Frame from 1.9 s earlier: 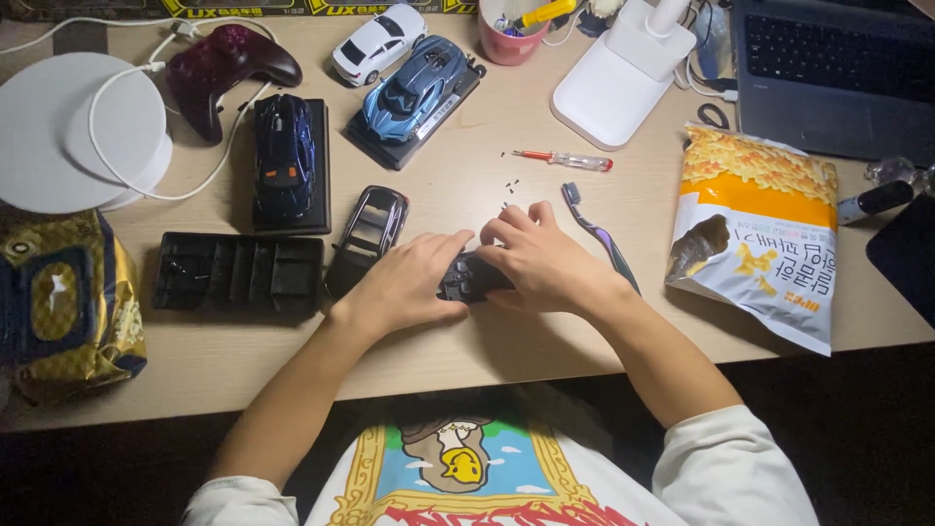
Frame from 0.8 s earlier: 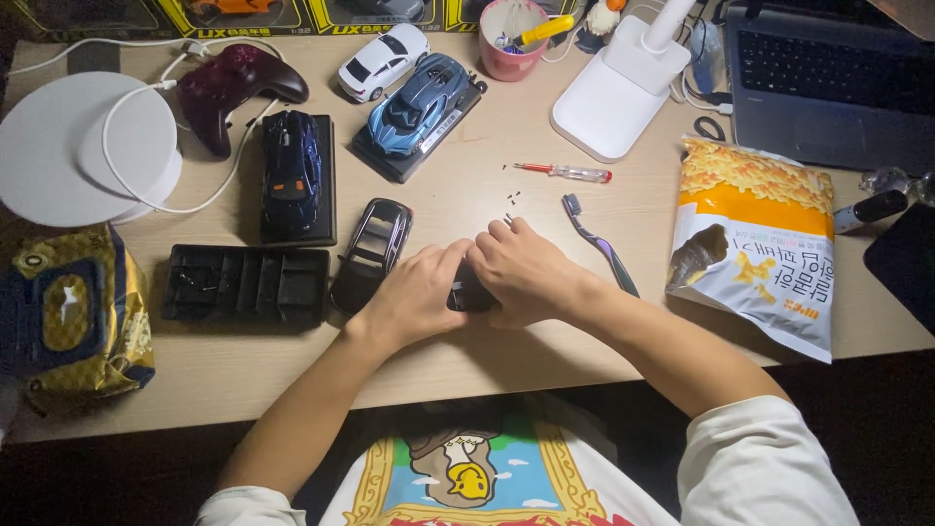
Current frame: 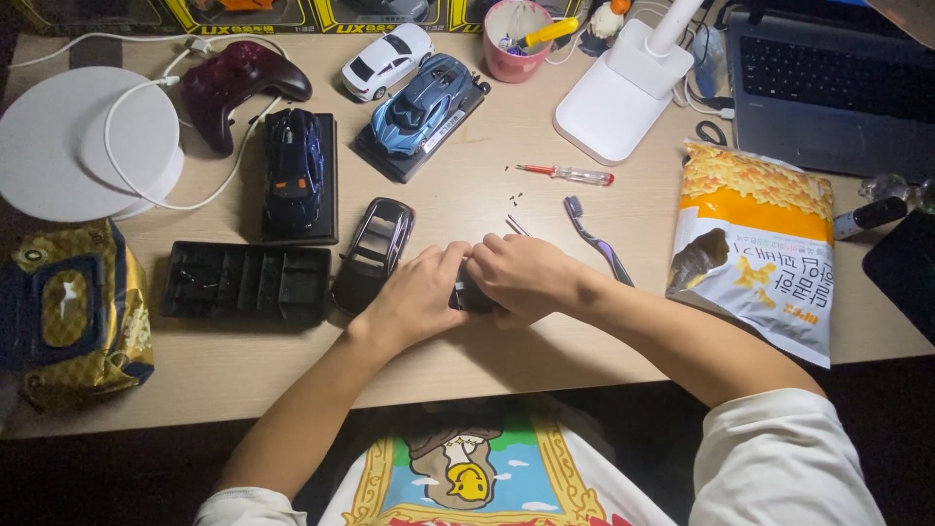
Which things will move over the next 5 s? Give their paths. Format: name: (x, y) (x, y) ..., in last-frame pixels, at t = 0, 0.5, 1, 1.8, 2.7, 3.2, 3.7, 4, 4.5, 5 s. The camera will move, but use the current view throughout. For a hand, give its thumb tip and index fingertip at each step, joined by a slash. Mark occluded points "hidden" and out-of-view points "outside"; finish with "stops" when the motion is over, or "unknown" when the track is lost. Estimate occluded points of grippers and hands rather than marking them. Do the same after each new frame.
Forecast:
left hand: (465, 316)/(468, 255) (463, 312)/(465, 266) (463, 313)/(468, 259) (455, 311)/(466, 263) (459, 309)/(467, 259) (462, 311)/(469, 260) (503, 320)/(469, 245) (447, 221)/(495, 264) (470, 243)/(508, 276) (471, 264)/(506, 284)
right hand: (501, 316)/(486, 270) (501, 312)/(491, 275) (503, 310)/(489, 268) (503, 314)/(495, 278) (511, 310)/(490, 271) (507, 311)/(488, 268) (523, 293)/(481, 258) (530, 294)/(488, 265) (526, 302)/(486, 259) (515, 302)/(485, 259)

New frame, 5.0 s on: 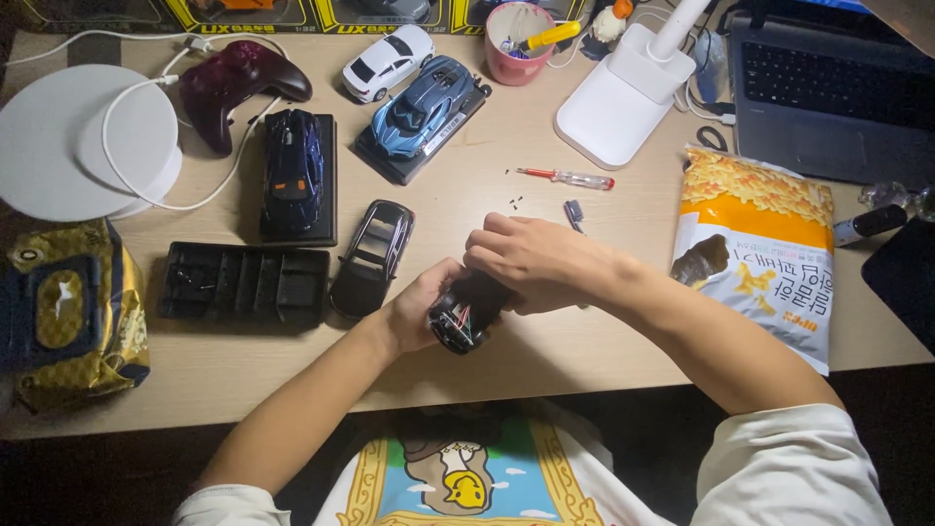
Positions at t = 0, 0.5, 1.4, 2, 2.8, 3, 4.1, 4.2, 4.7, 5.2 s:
black toy car chassis with wires: (467, 313) (467, 322) (465, 320) (463, 296) (457, 257) (462, 259) (472, 272) stops
gray-black toy car interior with seats: (481, 292) (477, 301) (476, 299) (470, 268) (453, 235) (460, 237) (478, 246) (479, 246) (475, 248) (470, 252)
left hand: (470, 267)/(505, 287) (477, 267)/(506, 294) (470, 275)/(502, 299) (462, 264)/(489, 269) (478, 266)/(490, 245) (478, 278)/(478, 238) (494, 292)/(480, 233) (498, 291)/(477, 229) (499, 288)/(477, 229) (479, 290)/(466, 227)
right hand: (514, 305)/(484, 262) (508, 295)/(481, 261) (520, 305)/(480, 275) (505, 266)/(450, 226) (458, 257)/(470, 215) (457, 260)/(462, 219) (455, 282)/(466, 225) (456, 283)/(468, 227) (459, 286)/(463, 228) (473, 261)/(468, 227)

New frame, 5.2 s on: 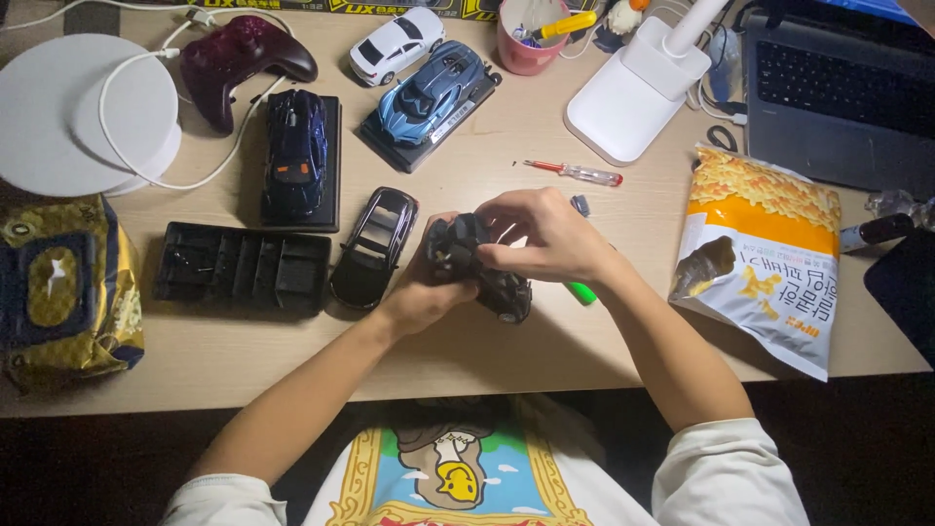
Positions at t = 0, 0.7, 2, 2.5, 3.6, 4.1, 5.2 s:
black toy car chassis with wires: (479, 273) (467, 258) (442, 243) (438, 293) (468, 321) (466, 324) (448, 323)
gray-black toy car interior with seats: (476, 245) (550, 212) (528, 266) (562, 264) stops
left hand: (483, 284)/(472, 219) (471, 258)/(465, 218) (420, 207)/(425, 187) (420, 280)/(394, 241) (438, 361)/(418, 295) (430, 355)/(421, 298) (404, 355)/(403, 292)
right hand: (479, 254)/(475, 220) (541, 212)/(550, 171) (514, 278)/(538, 242) (493, 346)/(508, 269) (513, 343)/(513, 289) stops

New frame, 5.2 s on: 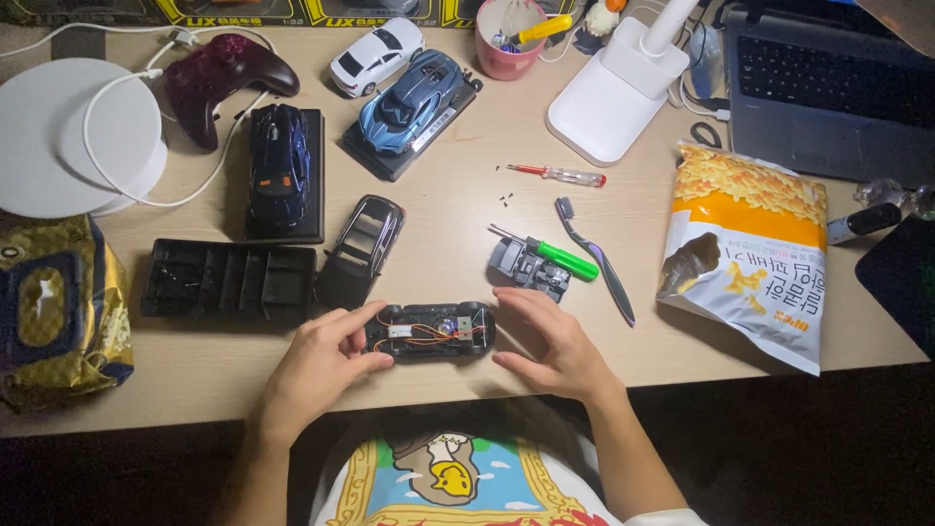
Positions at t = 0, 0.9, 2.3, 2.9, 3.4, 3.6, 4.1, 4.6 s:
black toy car chassis with wires: (431, 330) (509, 329) (452, 327) (427, 313) (429, 286) (431, 286) (444, 272) (454, 272)
left hand: (387, 364)/(385, 301) (409, 387)/(395, 312) (415, 366)/(398, 296) (422, 366)/(388, 320) (438, 339)/(390, 302) (441, 338)/(391, 302) (463, 333)/(409, 287) (461, 321)/(431, 295)
right hand: (496, 356)/(496, 295) (553, 338)/(567, 305) (505, 358)/(514, 318) (452, 303)/(460, 251) (508, 303)/(516, 271) (500, 308)/(510, 274) (492, 313)/(501, 287) (520, 310)/(524, 296)

